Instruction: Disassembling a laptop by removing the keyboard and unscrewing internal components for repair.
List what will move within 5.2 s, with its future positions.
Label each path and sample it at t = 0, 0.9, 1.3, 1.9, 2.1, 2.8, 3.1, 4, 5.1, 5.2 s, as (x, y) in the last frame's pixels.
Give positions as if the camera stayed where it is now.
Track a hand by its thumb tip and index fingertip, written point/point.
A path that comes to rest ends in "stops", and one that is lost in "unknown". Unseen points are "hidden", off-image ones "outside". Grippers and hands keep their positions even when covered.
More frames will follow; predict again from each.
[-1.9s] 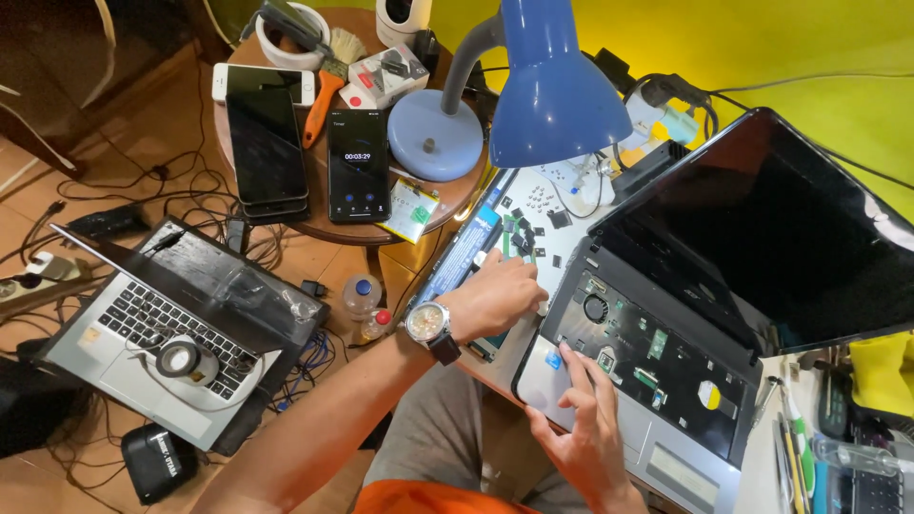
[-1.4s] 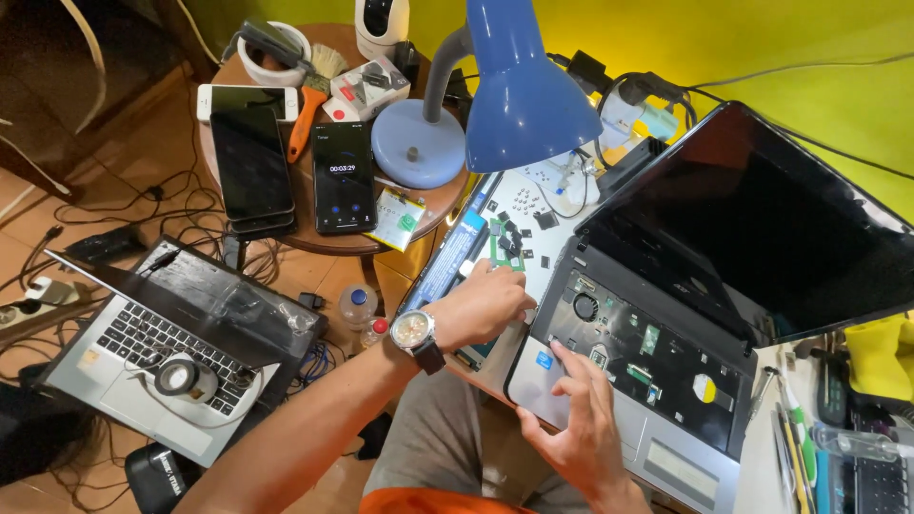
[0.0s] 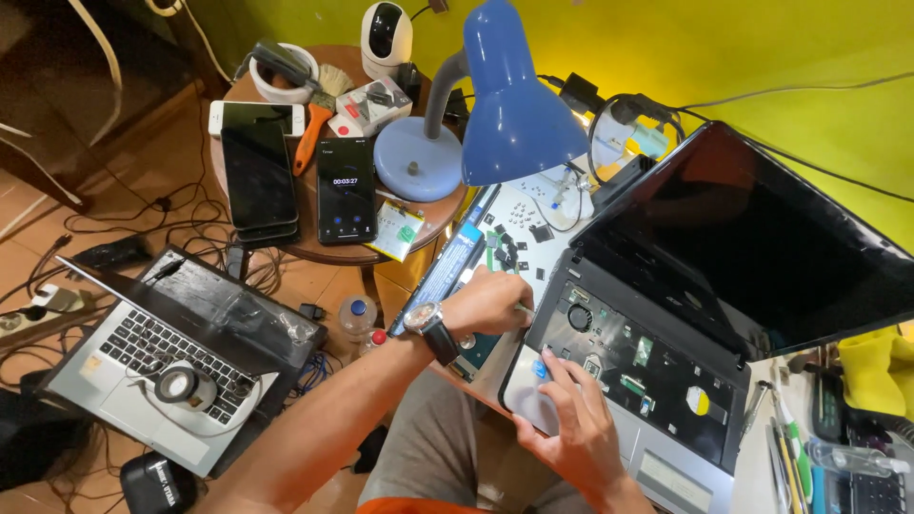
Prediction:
left hand: (528, 319)/(520, 321) (529, 317)/(528, 312) (532, 313)/(531, 312) (539, 316)/(534, 318) (542, 317)/(537, 321) (542, 317)/(537, 321) (523, 305)/(517, 305) (509, 412)/(512, 371) (505, 411)/(510, 378) (514, 415)/(515, 382)
right hand: (520, 410)/(541, 393) (518, 411)/(546, 392) (520, 414)/(548, 388) (533, 418)/(563, 403) (537, 419)/(567, 403) (534, 419)/(567, 403) (529, 420)/(561, 386) (515, 414)/(508, 379) (533, 408)/(536, 403) (539, 429)/(539, 415)

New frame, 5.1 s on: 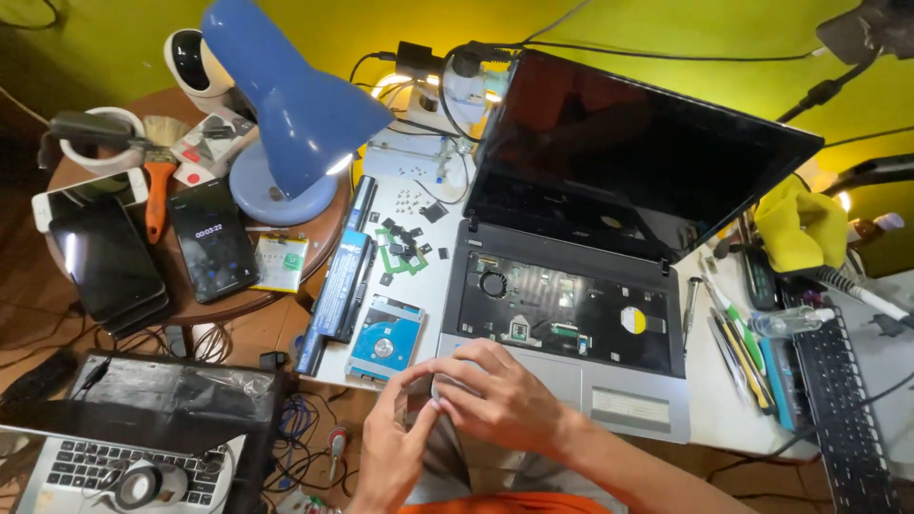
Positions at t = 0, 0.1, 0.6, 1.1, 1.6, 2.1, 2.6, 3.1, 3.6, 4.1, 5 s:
green-handled metal pry tool: hidden hidden hidden (709, 435) (728, 421) (738, 391) (739, 396) (712, 333) (719, 357) (727, 381) (711, 406)
left hand: (434, 402)/(431, 367) (441, 403)/(437, 369) (571, 406)/(593, 407) (566, 430)/(589, 358) (613, 448)/(627, 375) (664, 452)/(681, 377) (717, 434)/(705, 369) (675, 287)/(676, 280) (711, 302)/(690, 271) (693, 302)/(695, 286) (694, 348)/(685, 340)
right hand: (441, 395)/(445, 388) (456, 411)/(452, 398) (533, 456)/(544, 411) (675, 445)/(699, 421) (735, 432)/(717, 416) (737, 392)/(711, 375) (741, 386)/(715, 375) (705, 334)/(698, 321) (763, 309)/(720, 312) (724, 376)/(709, 360) (705, 410)/(695, 392)

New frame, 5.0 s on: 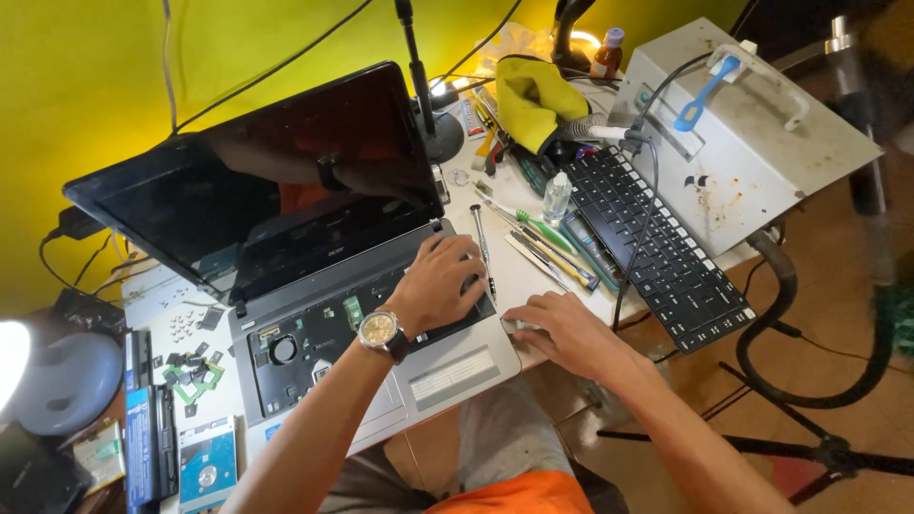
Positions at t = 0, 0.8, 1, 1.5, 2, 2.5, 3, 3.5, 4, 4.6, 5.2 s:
green-handled metal pry tool: (523, 326) (520, 343) (519, 348) (471, 423) (489, 424) (488, 423) (433, 441) (410, 453) (410, 496) (379, 511) outside
left hand: (483, 284)/(478, 279) (500, 311)/(491, 308) (501, 309)/(491, 308) (495, 307)/(493, 307) (499, 305)/(493, 306) (498, 305)/(496, 306) (397, 349)/(407, 325) (341, 463)/(302, 418) (347, 461)/(303, 415) (325, 474)/(267, 428) (296, 486)/(233, 461)
right hand: (514, 335)/(507, 321) (519, 358)/(514, 343) (517, 360)/(513, 341) (450, 426)/(466, 410) (466, 428)/(479, 403) (465, 425)/(479, 402) (409, 443)/(430, 440) (405, 440)/(403, 459) (390, 448)/(384, 467) (362, 456)/(355, 471) (342, 465)/(335, 477)

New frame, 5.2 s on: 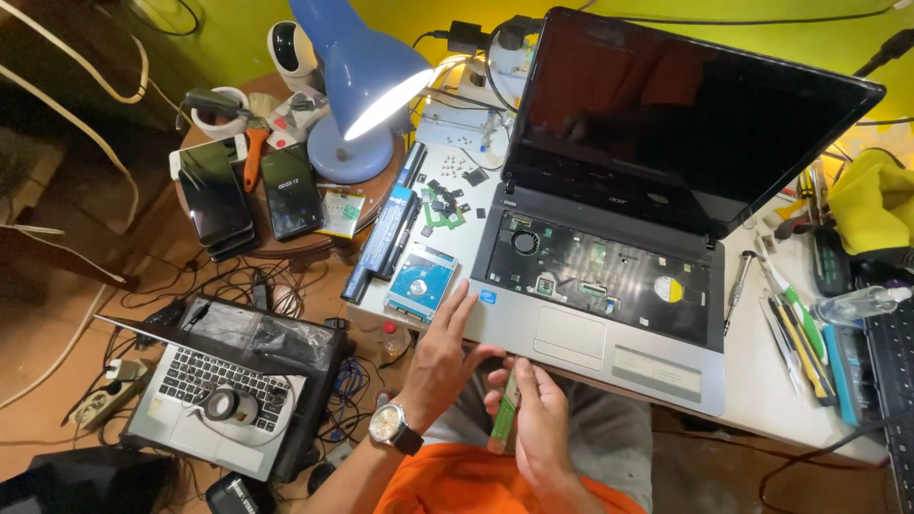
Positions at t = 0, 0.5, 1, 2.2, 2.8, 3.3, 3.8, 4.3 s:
green-handled metal pry tool: (506, 408) (547, 393) (546, 402) hidden (598, 384) (590, 394) (595, 404) (585, 404)
left hand: (499, 348)/(475, 292) (505, 349)/(478, 296) (504, 349)/(491, 302) (502, 346)/(493, 316) (502, 347)/(496, 317) (502, 345)/(498, 320) (559, 365)/(584, 348) (556, 373)/(586, 353)
right hand: (522, 361)/(503, 365) (553, 362)/(528, 370) (546, 399)/(526, 412) (581, 362)/(611, 380) (586, 380)/(580, 370) (579, 392)/(577, 378) (585, 375)/(568, 388) (583, 381)/(560, 383)

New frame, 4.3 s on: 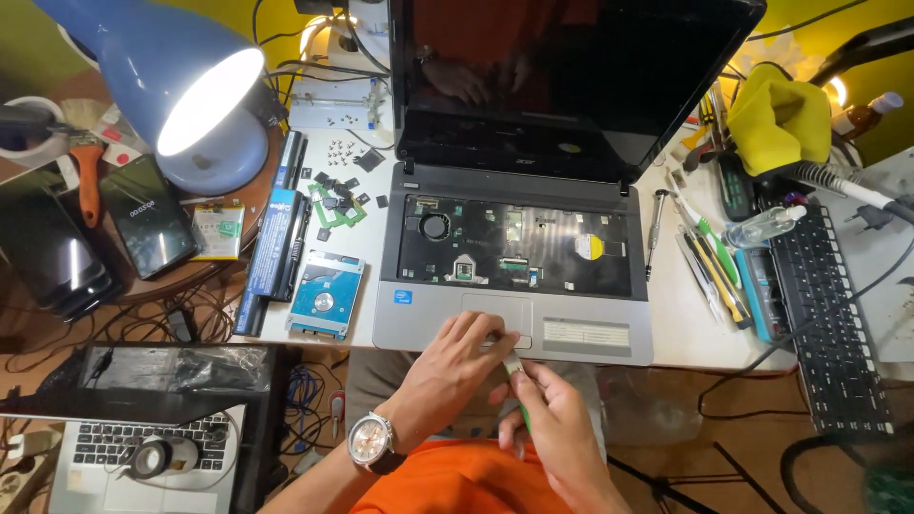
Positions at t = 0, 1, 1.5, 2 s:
green-handled metal pry tool: (521, 393) (553, 325) (538, 315) (549, 332)
left hand: (489, 364)/(514, 338) (493, 364)/(466, 340) (493, 359)/(471, 333) (502, 361)/(492, 336)
right hand: (516, 369)/(494, 375) (531, 339)/(518, 309) (525, 327)/(507, 325) (534, 341)/(515, 333)

